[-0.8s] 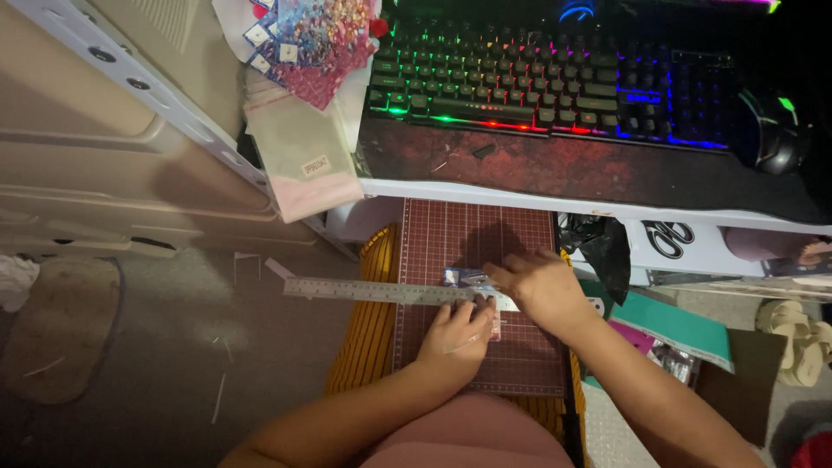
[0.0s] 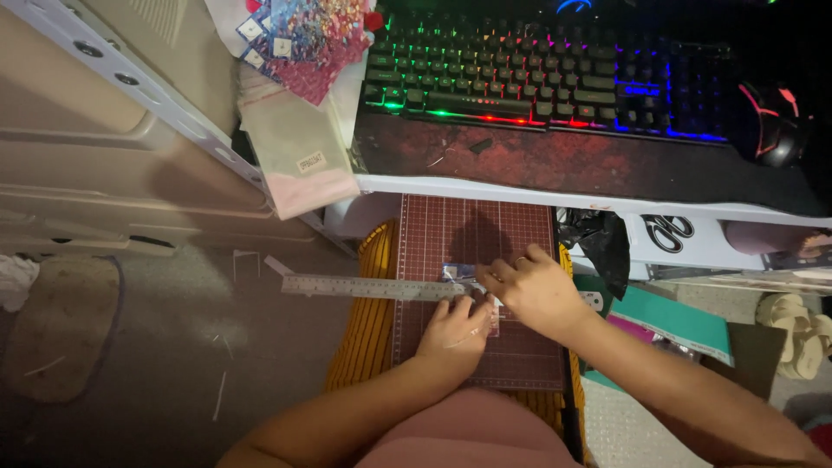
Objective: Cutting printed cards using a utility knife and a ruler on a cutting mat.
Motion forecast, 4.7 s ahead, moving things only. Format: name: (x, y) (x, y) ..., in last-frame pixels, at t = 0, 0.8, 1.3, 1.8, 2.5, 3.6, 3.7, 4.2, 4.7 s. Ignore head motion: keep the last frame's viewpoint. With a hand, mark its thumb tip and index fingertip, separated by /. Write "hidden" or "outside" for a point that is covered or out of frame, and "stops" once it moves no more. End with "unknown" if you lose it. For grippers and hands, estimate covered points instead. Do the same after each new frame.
yellow utility knife: (507, 273) (515, 275) (512, 274) (517, 276) (530, 277) (575, 288) (569, 290) (572, 269) (573, 291)
small dark blade cap: (480, 144) (480, 144) (480, 144) (480, 144) (480, 144) hidden hidden (510, 221) (523, 249)
left hand: (479, 326)/(488, 316) (480, 334)/(488, 317) (481, 330)/(486, 320) (477, 331)/(484, 320) (483, 323)/(488, 302) (485, 195)/(491, 179) (484, 187)/(486, 181) (511, 235)/(514, 225) (524, 257)/(522, 257)
right hand: (499, 278)/(481, 270) (501, 286)/(487, 270) (496, 290)/(484, 271) (510, 295)/(488, 278) (519, 289)/(519, 279) (577, 278)/(571, 255) (567, 280)/(562, 257) (563, 273)/(558, 245) (565, 297)/(558, 267)

